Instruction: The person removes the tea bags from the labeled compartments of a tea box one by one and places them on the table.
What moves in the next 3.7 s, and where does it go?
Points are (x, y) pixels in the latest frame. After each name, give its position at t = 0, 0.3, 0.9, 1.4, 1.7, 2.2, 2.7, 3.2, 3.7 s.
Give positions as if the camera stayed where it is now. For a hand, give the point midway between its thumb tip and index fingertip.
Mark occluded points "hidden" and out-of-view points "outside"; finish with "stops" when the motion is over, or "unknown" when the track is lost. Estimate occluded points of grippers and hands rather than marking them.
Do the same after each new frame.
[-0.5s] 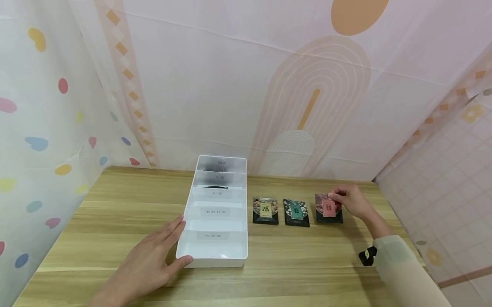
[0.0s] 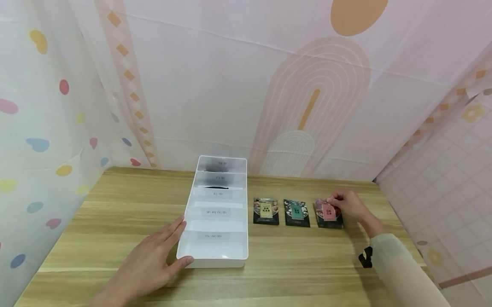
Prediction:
right hand: (317, 201) (314, 202) (312, 204) (312, 203) (312, 203) (313, 196) (308, 187) (297, 181) (278, 178)

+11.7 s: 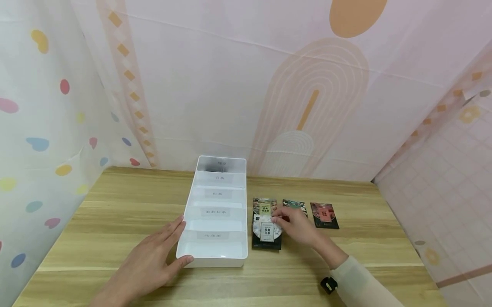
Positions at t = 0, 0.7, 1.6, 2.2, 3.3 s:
white-label tea bag: (267, 232) (266, 243) stops
right hand: (260, 219) (258, 230) (260, 232) (264, 221) (250, 188)

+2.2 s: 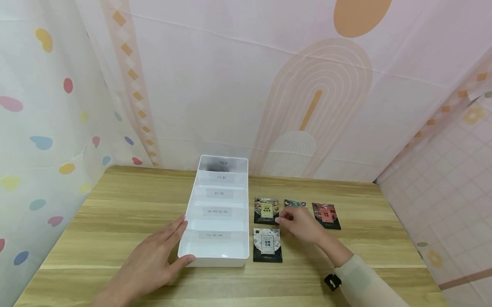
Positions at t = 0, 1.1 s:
right hand: (265, 221) (252, 188)

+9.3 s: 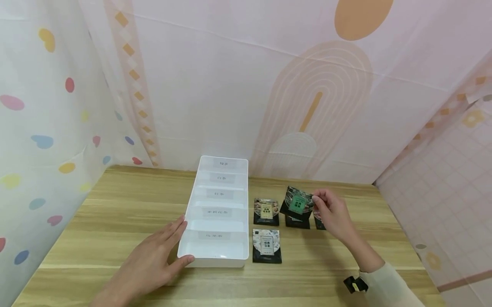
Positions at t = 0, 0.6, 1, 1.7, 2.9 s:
green-label tea bag: (298, 204) (302, 221) (304, 229) (304, 239) (302, 246)
right hand: (300, 198) (304, 213) (306, 220) (303, 226) (298, 232)

